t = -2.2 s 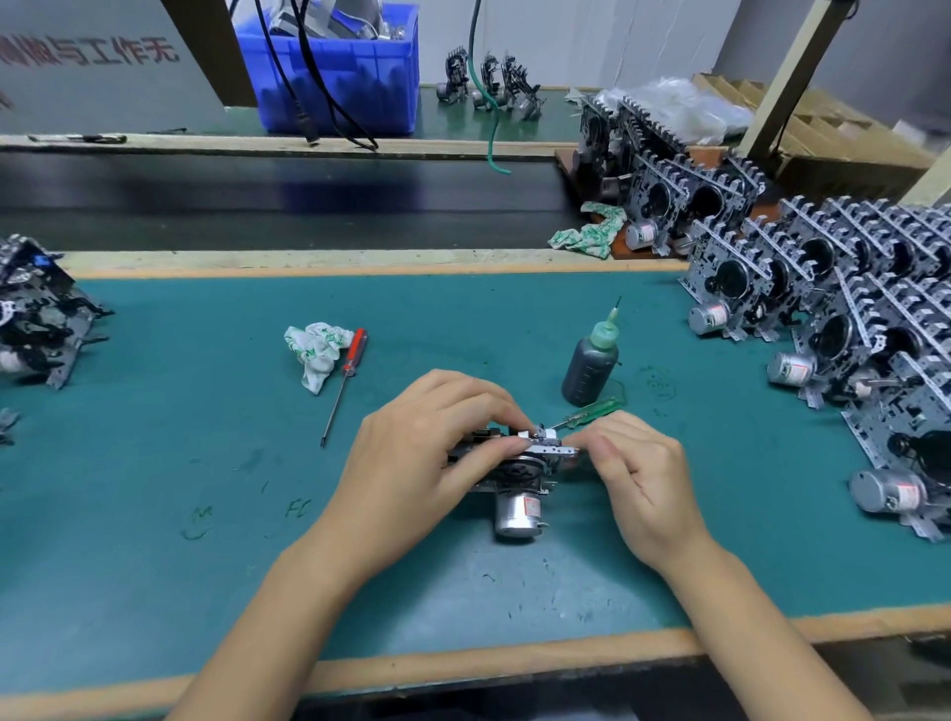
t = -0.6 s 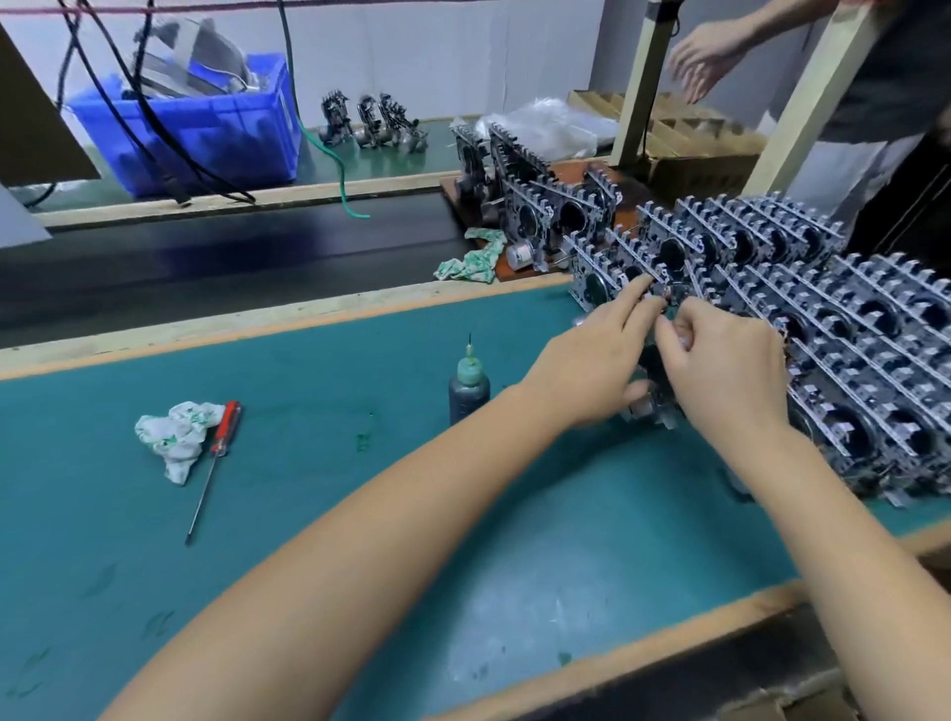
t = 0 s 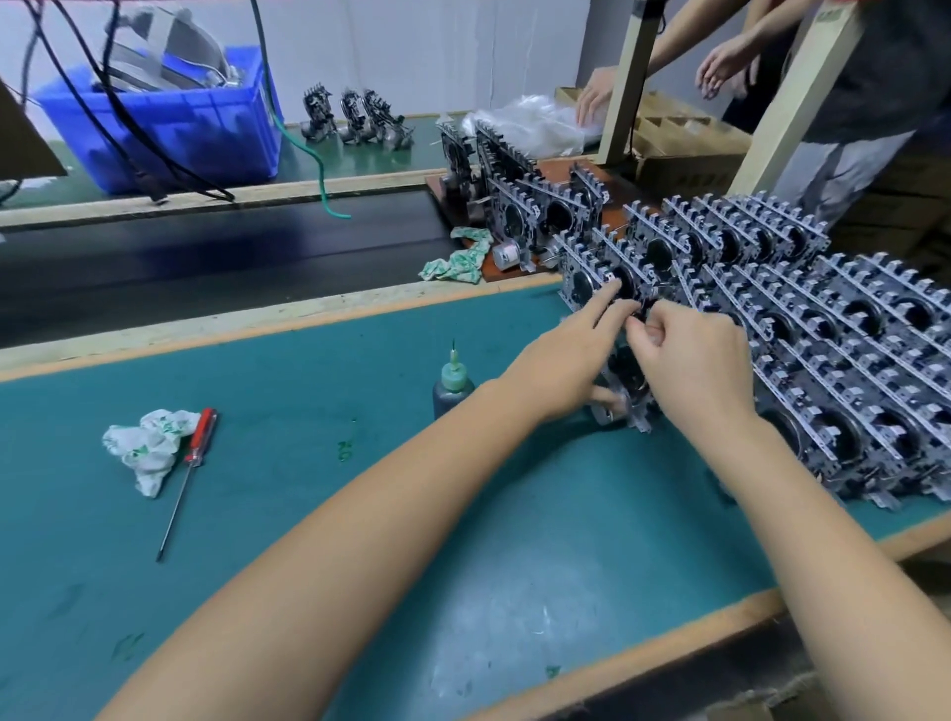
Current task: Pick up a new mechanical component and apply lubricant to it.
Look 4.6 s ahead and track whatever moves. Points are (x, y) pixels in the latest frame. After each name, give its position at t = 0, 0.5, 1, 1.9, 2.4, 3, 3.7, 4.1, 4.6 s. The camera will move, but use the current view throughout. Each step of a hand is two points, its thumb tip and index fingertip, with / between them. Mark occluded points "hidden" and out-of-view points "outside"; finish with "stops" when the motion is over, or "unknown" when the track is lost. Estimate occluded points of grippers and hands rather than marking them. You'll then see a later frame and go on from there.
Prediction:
metal cassette mechanism with motor: (630, 372) (648, 362) (637, 353) stops
metal cassette mechanism with motor: hidden hidden outside outside outside (274, 511) (296, 537) (307, 534) (273, 555)
left hand: (618, 402)/(628, 301) (634, 386)/(643, 282) (181, 481)/(210, 466) outside outside (405, 551)/(381, 531) (339, 615)/(305, 452) (352, 608)/(321, 451) (359, 638)/(314, 454)
right hand: (636, 315)/(659, 348) (643, 296)/(691, 288) (136, 469)/(179, 461) outside outside (425, 524)/(411, 531) (472, 499)/(449, 522) (466, 500)/(447, 521) (487, 472)/(468, 477)

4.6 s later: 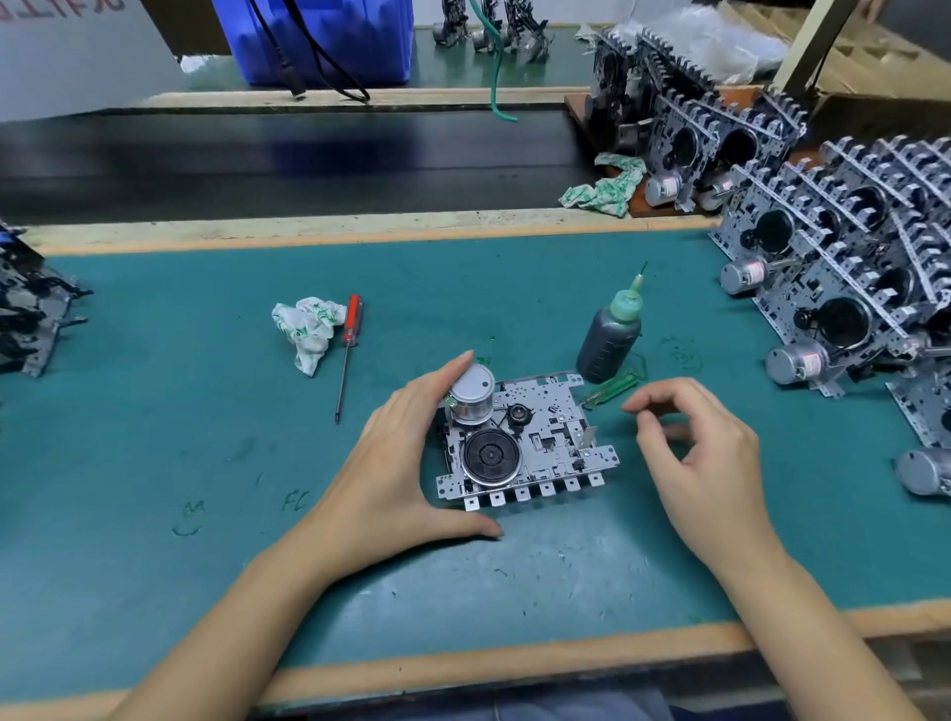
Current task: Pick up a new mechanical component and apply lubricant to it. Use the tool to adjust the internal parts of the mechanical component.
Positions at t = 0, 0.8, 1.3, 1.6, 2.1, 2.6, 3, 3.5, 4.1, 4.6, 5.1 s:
metal cassette mechanism with motor: (520, 439) (508, 452) (502, 382) (471, 374) (442, 360) (434, 361) (441, 363) (444, 363) (457, 371) (459, 377) (446, 365)
green-handled screwdriver: (599, 395) (599, 395) (599, 395) (599, 395) (555, 450) (584, 424) (581, 445) (577, 442) (595, 446) (600, 450) (598, 421)
left hand: (508, 541)/(487, 359) (500, 525)/(480, 354) (390, 301)/(514, 382) (374, 288)/(535, 326) (421, 314)/(508, 341) (418, 313)/(499, 344) (420, 314)/(501, 346) (421, 310)/(504, 343) (413, 316)/(498, 345) (417, 319)/(501, 350) (363, 294)/(491, 339)
right hand: (639, 413)/(627, 413) (529, 518)/(494, 362) (516, 475)/(458, 413) (472, 457)/(458, 449) (535, 434)/(538, 434) (499, 371)/(525, 426) (496, 392)/(523, 437) (493, 386)/(532, 443) (490, 386)/(567, 436) (493, 395)/(577, 450) (539, 348)/(540, 399)

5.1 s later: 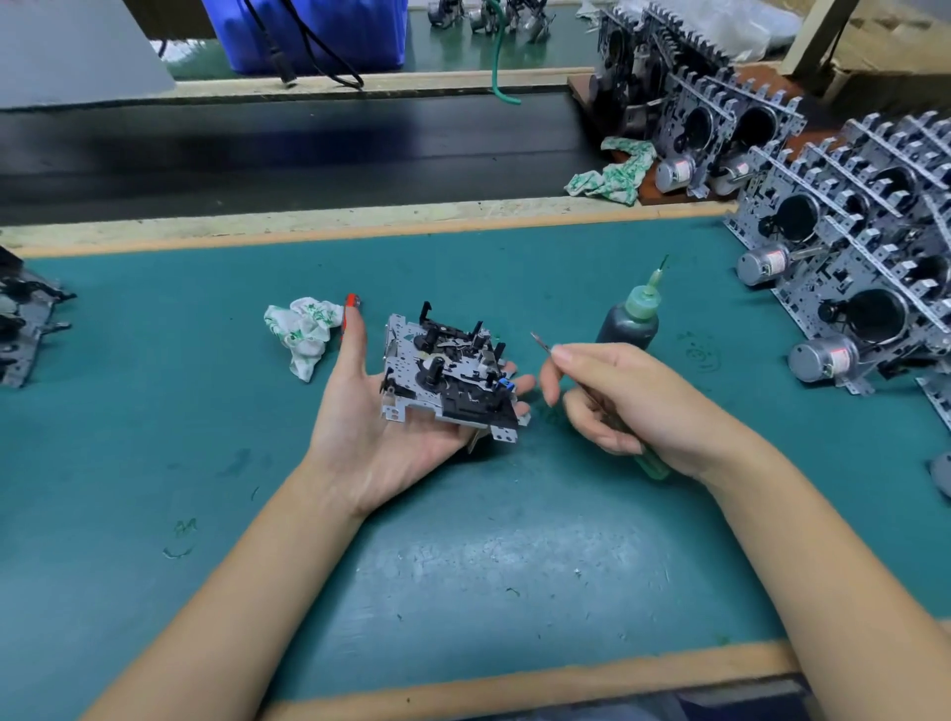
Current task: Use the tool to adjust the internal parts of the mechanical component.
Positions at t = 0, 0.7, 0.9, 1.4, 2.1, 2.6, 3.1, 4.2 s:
green-handled screwdriver: (612, 425) (595, 453) (597, 455) (590, 457) (596, 459) (596, 461) (603, 464) (603, 440)
left hand: (360, 295)/(497, 340) (394, 319)/(495, 349) (400, 321)/(494, 349) (403, 320)/(497, 349) stops
right hand: (549, 350)/(551, 404) (511, 377)/(541, 444) (508, 379)/(539, 445) (501, 382)/(537, 447) (499, 385)/(551, 456) (498, 384)/(541, 453) (498, 389)/(542, 468) (579, 355)/(608, 317)

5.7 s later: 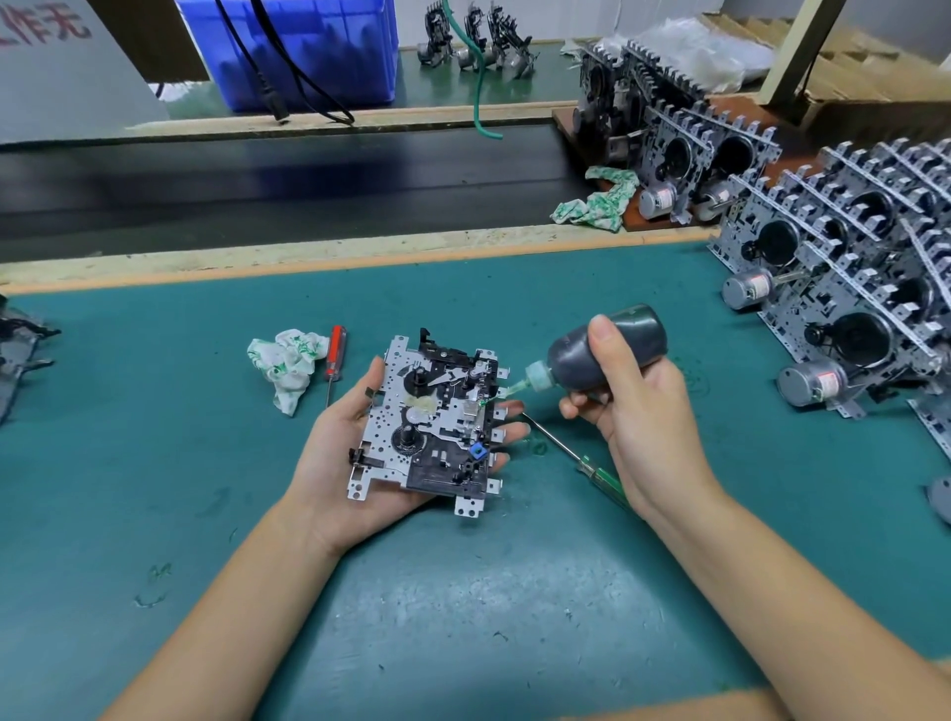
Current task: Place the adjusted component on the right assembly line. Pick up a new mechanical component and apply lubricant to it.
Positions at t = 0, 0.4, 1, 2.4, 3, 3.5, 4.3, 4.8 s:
metal cassette mechanism with motor: (431, 422) (428, 421) (436, 423) (434, 425) (436, 423) (439, 425) (435, 415) (443, 474)
green-handled screwdriver: (590, 470) (590, 470) (590, 470) (590, 490) (580, 501) (593, 499) (608, 462) (587, 442)
left hand: (407, 358)/(498, 385) (407, 361)/(499, 390) (402, 354)/(501, 387) (390, 354)/(477, 380) (395, 351)/(484, 383) (402, 352)/(484, 384) (351, 332)/(482, 390) (415, 364)/(510, 425)
right hand: (594, 322)/(573, 345) (601, 321)/(582, 328) (551, 361)/(576, 315) (506, 415)/(516, 455) (480, 434)/(511, 488) (477, 428)/(549, 492) (532, 374)/(545, 426) (527, 471)/(507, 385)

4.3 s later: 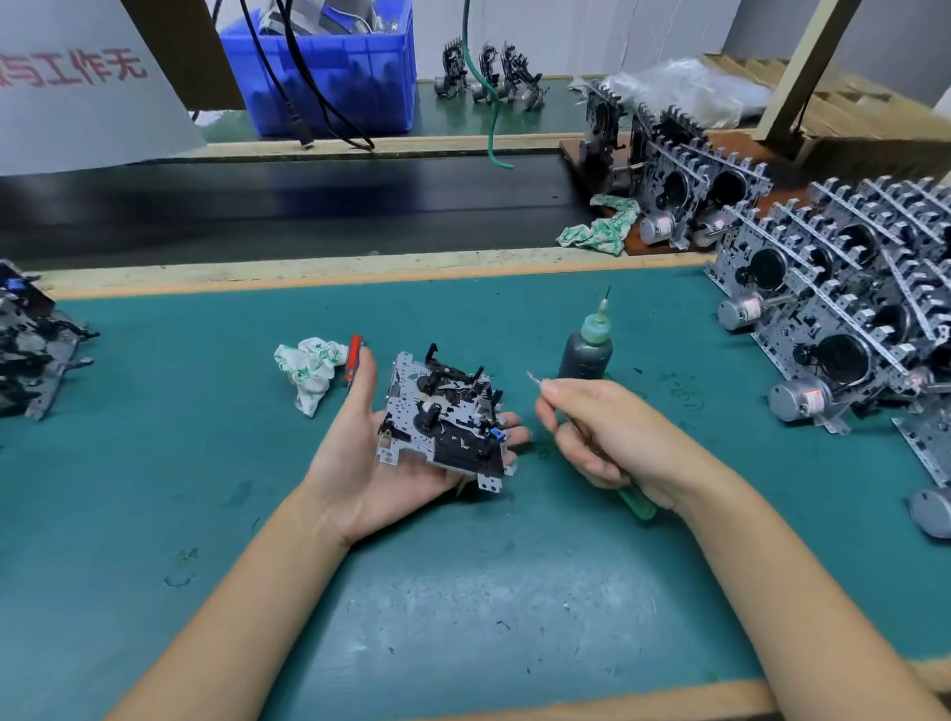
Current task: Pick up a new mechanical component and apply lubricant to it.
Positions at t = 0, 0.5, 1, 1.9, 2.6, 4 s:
metal cassette mechanism with motor: (446, 419) (454, 470) (504, 473) (497, 471) (501, 474) (505, 480)
green-handled screwdriver: (606, 465) (587, 449) stops
left hand: (372, 340)/(490, 397) (433, 368)/(515, 429) (440, 370)/(464, 433) (497, 565)/(399, 548) (472, 543)/(392, 559) (486, 556)/(395, 554)
right hand: (537, 383)/(548, 431) (531, 474)/(514, 393) (550, 524)/(598, 486) (533, 514)/(593, 502) (536, 539)/(602, 509) (542, 532)/(601, 515)

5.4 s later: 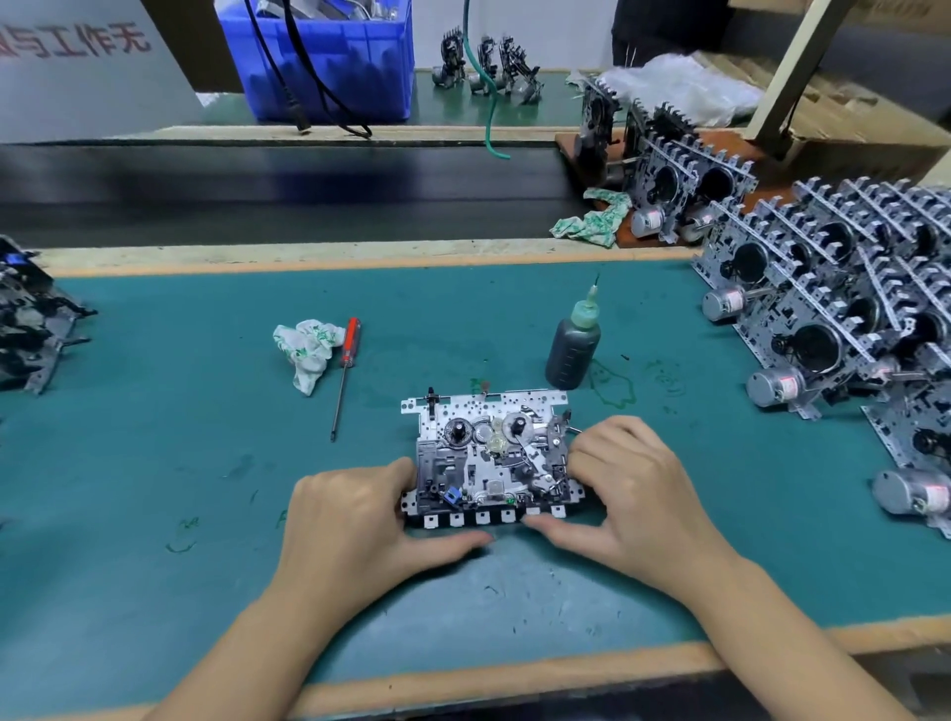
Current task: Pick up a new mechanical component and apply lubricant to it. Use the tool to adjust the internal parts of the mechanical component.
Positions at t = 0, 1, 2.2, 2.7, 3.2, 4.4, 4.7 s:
metal cassette mechanism with motor: (492, 456) (489, 460) (501, 444) (501, 444) (505, 446) stops
left hand: (487, 530)/(388, 525) (481, 525)/(386, 522) (521, 399)/(527, 392) (516, 403)/(529, 391) (528, 410)/(538, 396) stops
right hand: (520, 501)/(582, 488) (518, 505)/(584, 494) (510, 458)/(510, 410) (511, 458)/(514, 418) (527, 474)/(523, 419) (509, 467)/(510, 424) (514, 471)/(511, 397)

